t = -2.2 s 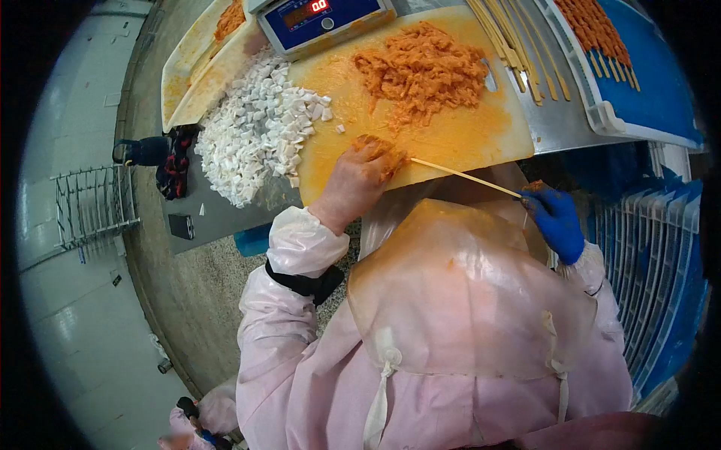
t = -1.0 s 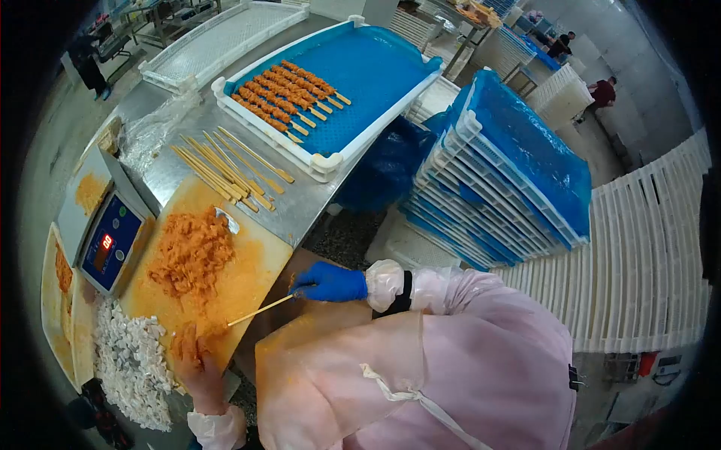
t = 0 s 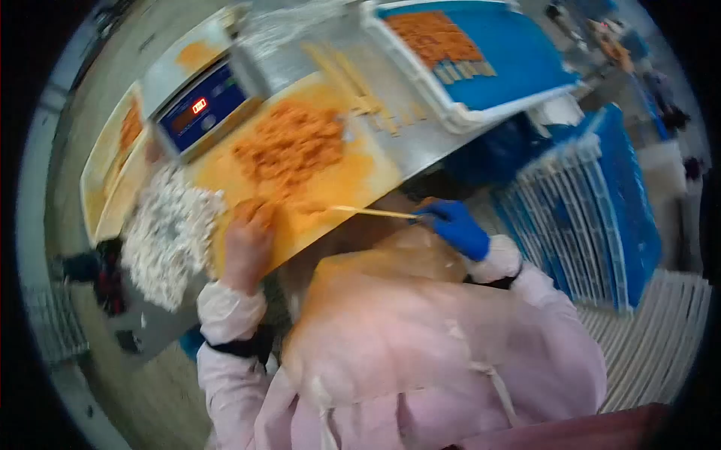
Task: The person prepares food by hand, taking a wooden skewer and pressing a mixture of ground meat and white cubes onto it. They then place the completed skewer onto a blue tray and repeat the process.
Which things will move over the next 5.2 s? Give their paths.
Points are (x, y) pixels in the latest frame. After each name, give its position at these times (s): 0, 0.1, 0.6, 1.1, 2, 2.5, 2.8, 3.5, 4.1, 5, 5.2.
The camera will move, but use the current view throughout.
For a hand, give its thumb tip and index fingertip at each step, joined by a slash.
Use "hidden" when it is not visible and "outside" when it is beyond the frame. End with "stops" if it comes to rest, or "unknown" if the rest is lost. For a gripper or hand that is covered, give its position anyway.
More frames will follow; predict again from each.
wooden skewer: (374, 213) (372, 214) (375, 218) (352, 222) (349, 226) (346, 219) (344, 218) (348, 221) (304, 235) (265, 242) (280, 224)
left hand: (268, 224)/(271, 205) (271, 218)/(274, 198) (276, 228)/(279, 221) (262, 245)/(262, 233) (290, 244)/(291, 229) (288, 251)/(291, 237) (289, 250)/(291, 238) (293, 256)/(294, 243) (295, 254)/(300, 233) (295, 253)/(299, 232) (255, 244)/(252, 227)
right hand: (421, 221)/(415, 217) (419, 222)/(414, 215) (421, 229)/(415, 220) (401, 230)/(394, 221) (396, 226)/(389, 220) (394, 217)/(389, 214) (390, 208)/(387, 205) (399, 217)/(389, 213) (347, 229)/(341, 226) (320, 235)/(321, 233) (334, 221)/(334, 220)

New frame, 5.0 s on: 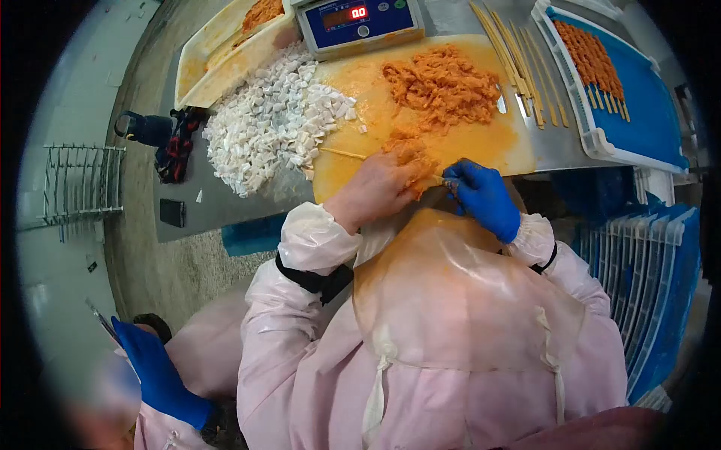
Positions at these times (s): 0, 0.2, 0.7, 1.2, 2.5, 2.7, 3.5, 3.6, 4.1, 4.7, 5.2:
wooden skewer: (389, 165) (417, 154) (402, 150) (419, 146) (457, 184) (457, 184) (460, 184) (459, 183) (456, 183) (449, 180) (437, 181)
left hand: (417, 189)/(432, 169) (391, 160)/(398, 142) (430, 176)/(441, 169) (394, 155)/(403, 145) (388, 161)/(391, 153) (386, 161)/(390, 154) (390, 160)/(390, 152) (390, 161)/(390, 153) (392, 161)/(391, 154) (393, 166)/(391, 158) (405, 178)/(404, 166)
right hand: (448, 182)/(448, 182) (473, 175)/(470, 175) (475, 189)/(471, 176) (487, 181)/(475, 178) (516, 215)/(514, 211) (516, 214)/(514, 210) (521, 215)/(519, 215) (519, 215)/(517, 212) (516, 213)/(515, 210) (503, 206)/(502, 202) (499, 215)/(489, 202)

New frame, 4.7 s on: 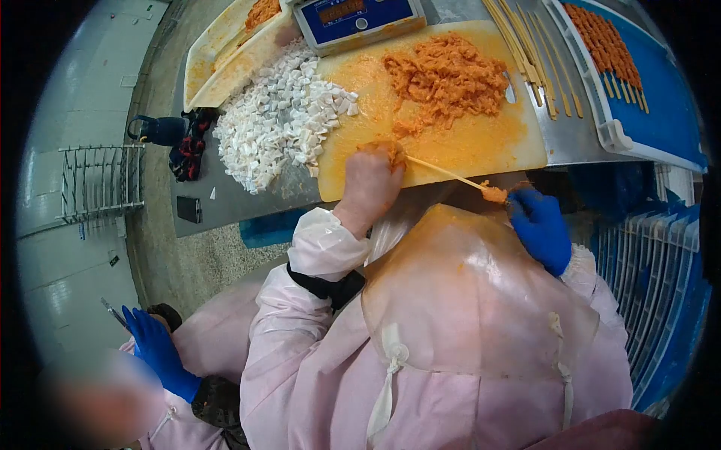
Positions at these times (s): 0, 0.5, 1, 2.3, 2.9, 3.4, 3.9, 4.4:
wooden skewer: (453, 175) (441, 176) (399, 164) (480, 176) (478, 182) (472, 179) (437, 170) (408, 169)
left hand: (396, 162)/(393, 153) (407, 174)/(407, 162) (408, 174)/(408, 163) (404, 171)/(410, 152) (403, 168)/(406, 155) (400, 169)/(409, 156) (404, 170)/(415, 158) (422, 188)/(431, 169)
right hand: (510, 204)/(510, 200) (505, 213)/(495, 199) (462, 192)/(451, 179) (542, 209)/(539, 205) (538, 212)/(536, 210) (532, 205)/(529, 202) (491, 186)/(491, 184) (465, 184)/(468, 183)

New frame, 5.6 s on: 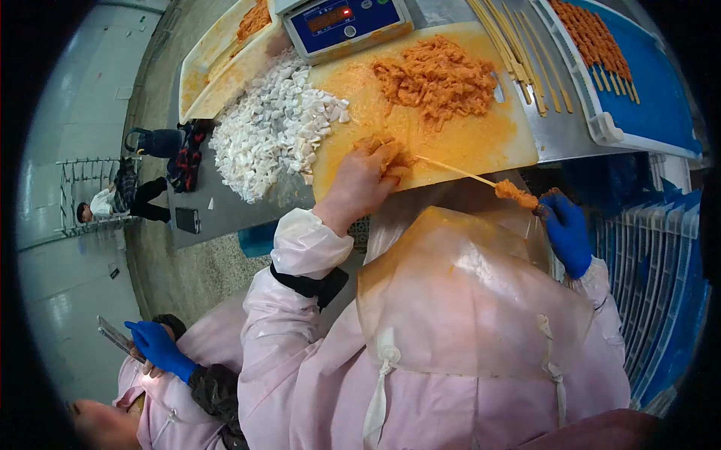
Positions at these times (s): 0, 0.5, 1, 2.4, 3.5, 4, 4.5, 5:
wooden skewer: (474, 177) (472, 179) (460, 173) (419, 165) (421, 139) (407, 130) (437, 133) (454, 160)
small white cube: hidden hidden hidden hidden hidden hidden (340, 113) (387, 147)
left hand: (396, 169)/(401, 145) (401, 168)/(404, 155) (403, 166)/(410, 151) (430, 188)/(436, 148) (406, 156)/(409, 137) (423, 149)/(436, 154) (343, 118)/(338, 110) (387, 152)/(385, 144)
right hand: (541, 208)/(540, 207) (534, 205)/(534, 204) (520, 192)/(519, 190) (468, 187)/(473, 186) (480, 164)/(481, 165) (475, 171)/(477, 166) (499, 169)/(497, 169) (517, 190)/(516, 189)

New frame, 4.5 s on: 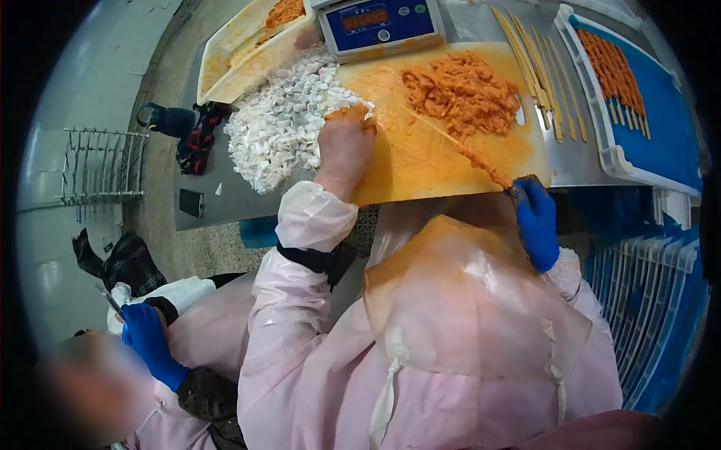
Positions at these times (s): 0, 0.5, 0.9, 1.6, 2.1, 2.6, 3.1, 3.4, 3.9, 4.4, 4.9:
wooden skewer: (460, 147) (472, 175) (471, 188) (466, 186) (441, 178) (413, 164) (439, 164) (440, 164) (440, 163) (439, 165) (460, 187)
pile of orange marinated meat: (462, 93) (462, 93) (462, 93) (462, 93) (462, 93) (462, 93) (469, 89) (474, 99) (473, 107) (475, 110) (461, 110)
small white cube: (367, 115) (410, 155) (413, 156) hidden hidden hidden (444, 164) (444, 161) (444, 162) (444, 163) (463, 185)
left hand: (369, 120)/(365, 111) (410, 160)/(408, 152) (410, 158)/(407, 149) (411, 164)/(408, 159) (412, 165)/(410, 157) (405, 171)/(407, 159) (432, 67)/(442, 54) (479, 57)/(471, 52) (443, 112)/(453, 103) (465, 95)/(459, 87) (419, 131)/(425, 121)
right hand: (515, 188)/(513, 189) (529, 211)/(527, 209) (529, 222)/(529, 221) (524, 220)/(524, 220) (495, 209)/(496, 209) (461, 191)/(466, 190) (498, 193)/(500, 192) (496, 191)/(497, 191) (496, 190)/(498, 190) (497, 191)/(498, 191) (516, 215)/(516, 210)

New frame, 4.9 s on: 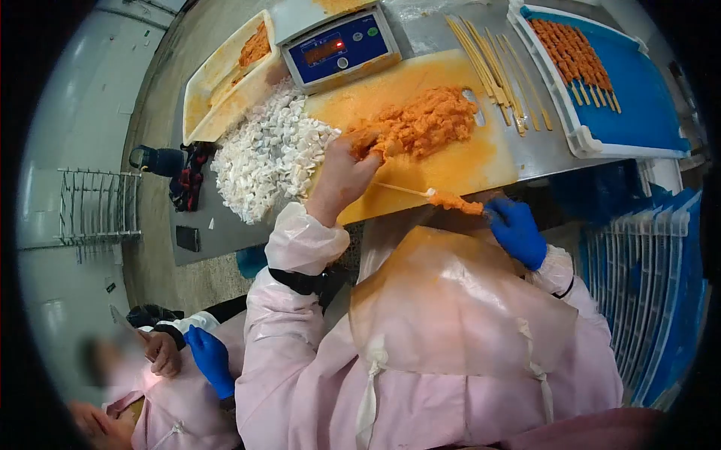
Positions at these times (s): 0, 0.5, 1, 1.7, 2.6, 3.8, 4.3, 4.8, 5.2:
wooden skewer: (428, 196) (456, 188) (460, 191) (462, 191) (462, 184) (462, 195) (459, 196) (460, 196) (441, 190)
small white cube: (430, 193) (459, 188) (465, 189) (465, 190) (464, 184) (466, 193) (464, 194) (464, 195) (442, 189)
piece of orange meat: (370, 144) (381, 177) (387, 180) (386, 177) (389, 170) (392, 179) stops
left hand: (377, 150)/(383, 139) (382, 199)/(392, 184) (362, 195)/(363, 187) (371, 188)/(366, 174) (389, 198)/(381, 189) (387, 192)/(387, 177) stops
right hand: (486, 214)/(486, 210) (511, 213)/(510, 210) (516, 217)/(515, 218) (520, 219)/(516, 218) (518, 211)/(517, 211) (520, 219)/(519, 219) (518, 215)/(517, 215) (517, 212)/(515, 211) (498, 205)/(497, 205)

